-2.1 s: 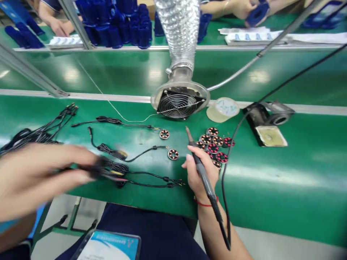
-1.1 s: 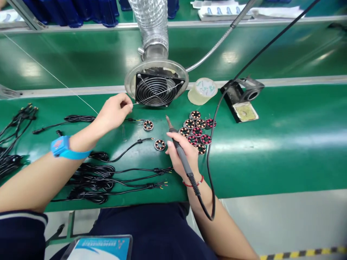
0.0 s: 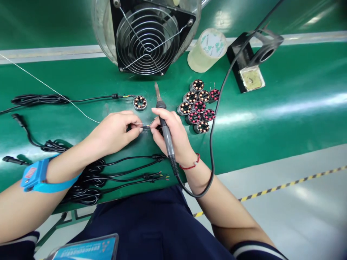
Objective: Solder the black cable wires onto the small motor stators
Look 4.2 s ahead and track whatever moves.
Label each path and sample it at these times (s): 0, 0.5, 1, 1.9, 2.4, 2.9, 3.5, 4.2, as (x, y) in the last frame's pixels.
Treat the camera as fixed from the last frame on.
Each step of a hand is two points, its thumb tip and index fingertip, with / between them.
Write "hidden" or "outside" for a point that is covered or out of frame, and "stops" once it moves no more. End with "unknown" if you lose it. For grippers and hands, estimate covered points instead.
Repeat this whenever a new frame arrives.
soldering iron: (166, 134) (169, 133) (173, 130) (175, 134) (208, 168) (208, 167) (194, 153) (165, 134)
thin solder wire: (60, 95) (73, 96) (80, 82) (81, 99) (90, 106) (94, 109) (93, 108) (82, 102)
coiled black cable: (57, 147) (65, 145) (66, 145) (76, 146) (86, 143) (93, 144) (91, 144) (76, 144)
left hand: (140, 127)/(140, 132) (142, 122)/(141, 128) (147, 129)/(147, 130) (145, 128)/(144, 133) (146, 129)/(142, 134) (145, 127)/(143, 133) (146, 128)/(143, 132) (143, 128)/(142, 129)
right hand: (154, 127)/(147, 112) (154, 129)/(150, 110) (155, 127)/(154, 108) (162, 126)/(156, 109) (178, 150)/(180, 146) (176, 151)/(178, 145) (167, 132)/(160, 121) (156, 129)/(150, 110)

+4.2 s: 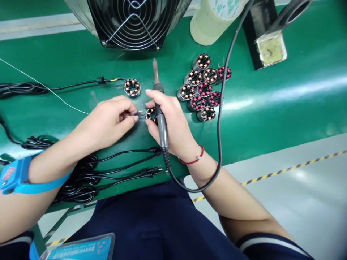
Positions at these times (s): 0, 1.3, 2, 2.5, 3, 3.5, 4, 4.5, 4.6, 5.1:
soldering iron: (162, 124) (179, 123) (181, 128) (181, 118) (181, 121) (183, 123) (175, 125) (173, 142) (176, 140) (174, 140)
thin solder wire: (48, 88) outside outside outside hidden hidden outside hidden outside outside
small motor stator: (132, 88) (132, 88) (57, 16) outside hidden hidden hidden hidden hidden hidden
small motor stator: (152, 115) (135, 101) (56, 8) outside hidden hidden hidden hidden hidden hidden
coiled black cable: (21, 89) (21, 89) (44, 94) (50, 81) (55, 69) outside stops
coiled black cable: (39, 144) (27, 147) (42, 133) (47, 97) (51, 67) hidden hidden hidden hidden hidden
coiled black cable: (84, 163) (84, 163) (84, 163) (84, 163) (84, 163) (84, 163) (84, 163) (84, 163) (84, 163) (72, 170)
left hand: (136, 118)/(135, 120) (121, 94)/(120, 86) (84, 48)/(72, 38) unknown
right hand: (151, 118)/(141, 96) (166, 108)/(160, 89) (167, 109)/(156, 93) (168, 102)/(159, 84) (165, 105)/(156, 88) (168, 102)/(159, 89) (161, 114)/(149, 95) (157, 127)/(138, 116) (158, 126)/(141, 113) (156, 123)/(142, 111)

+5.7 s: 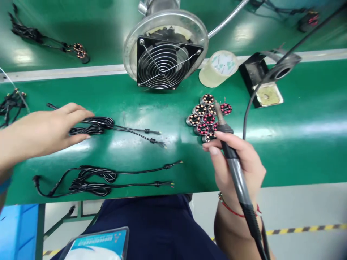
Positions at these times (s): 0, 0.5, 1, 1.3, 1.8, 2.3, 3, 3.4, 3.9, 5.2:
soldering iron: (235, 170) (253, 180) (258, 176) (222, 152) (177, 147) (174, 140) (175, 140) (177, 139) (179, 138) (188, 141)
thin solder wire: (16, 90) (16, 90) (16, 90) (89, 94) (70, 103) (78, 102) (86, 102) (83, 108) (85, 106) (90, 93)
small motor stator: (209, 139) (209, 139) (209, 139) (192, 135) (165, 128) (164, 129) (166, 130) (165, 130) (168, 129) (169, 128)
left hand: (88, 126)/(90, 116) (131, 116)/(129, 118) (142, 146)/(141, 145) (149, 141)/(148, 141) (157, 119)/(153, 124) (161, 120)/(157, 126) (163, 130)/(156, 133) (160, 125)/(156, 128) (160, 121)/(154, 124) (164, 130)/(149, 142)
right hand: (207, 149)/(214, 134) (224, 155)/(232, 142) (226, 151)/(233, 135) (208, 134)/(201, 121) (173, 136)/(160, 121) (165, 133)/(160, 118) (161, 132)/(163, 118) (164, 134)/(164, 116) (168, 134)/(166, 116) (168, 133)/(176, 114)

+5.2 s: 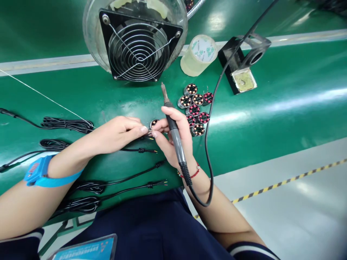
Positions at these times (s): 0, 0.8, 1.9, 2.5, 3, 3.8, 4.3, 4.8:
soldering iron: (176, 139) (193, 156) (196, 153) (170, 138) (163, 140) (172, 136) (198, 153) (207, 162)
thin solder wire: (49, 95) (62, 109) (82, 113) (76, 110) (66, 109) (71, 99) (78, 112) (90, 116)
left hand: (149, 130)/(135, 145) (142, 123)/(142, 129) (142, 122)/(143, 127) (141, 121)/(144, 124) (140, 121)/(139, 123) (147, 125)/(147, 128) (145, 130)/(143, 134) (143, 129)/(142, 134)
right hand: (154, 133)/(159, 111) (173, 140)/(175, 133) (171, 141)/(174, 130) (155, 126)/(149, 110) (152, 128)/(147, 115) (151, 125)/(151, 109) (175, 138)/(176, 125) (175, 151)/(179, 140)

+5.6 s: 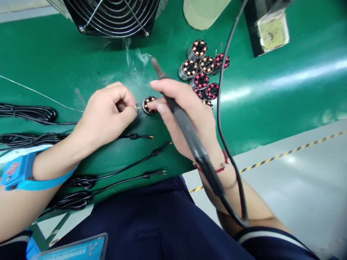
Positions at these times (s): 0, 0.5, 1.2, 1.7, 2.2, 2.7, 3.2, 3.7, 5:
soldering iron: (188, 131) (160, 114) (163, 114) (163, 117) (160, 120) (208, 136) (216, 153) (214, 153) (160, 114)
thin solder wire: (43, 95) (27, 92) (10, 75) (14, 75) (17, 87) (26, 90) (42, 96) (47, 98) (12, 83)
coiled black cable: (26, 113) (17, 114) (3, 115) (5, 115) (9, 114) (13, 115) (28, 114) (31, 115) (12, 117)
left hand: (131, 109)/(131, 114) (135, 105)/(132, 106) (133, 106)/(132, 108) (132, 110)/(133, 116) (130, 109)/(131, 112) (133, 111)/(132, 115) (133, 110)/(133, 114) (131, 109)/(132, 112) (129, 111)/(133, 99)
right hand: (157, 105)/(145, 92) (147, 101)/(136, 78) (141, 108)/(136, 81) (147, 112)/(137, 86) (145, 107)/(132, 91) (168, 116)/(167, 100) (172, 137)/(179, 126) (173, 137)/(177, 126) (146, 106)/(134, 81)

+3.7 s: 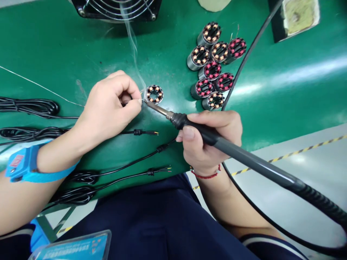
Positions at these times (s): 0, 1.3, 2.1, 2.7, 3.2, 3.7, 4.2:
soldering iron: (230, 149) (166, 107) (161, 106) (160, 107) (163, 106) (166, 104) (167, 102)
thin solder wire: (43, 87) (5, 70) outside outside outside outside outside
small motor stator: (155, 95) (151, 96) (149, 97) (146, 103) (148, 105) stops
coiled black cable: (27, 106) (7, 108) outside outside (2, 106) (1, 99) (6, 95)
left hand: (134, 102)/(136, 105) (132, 104)/(136, 91) (137, 91)/(131, 101) (134, 92)/(131, 96) (135, 92)/(134, 94) (139, 92)/(138, 101) (138, 94)/(138, 98)
right hand: (181, 131)/(186, 119) (151, 98)/(138, 69) (148, 102)/(137, 69) (151, 93)/(139, 64) (151, 94)/(140, 68) (152, 92)/(142, 67) (148, 96)/(141, 66)

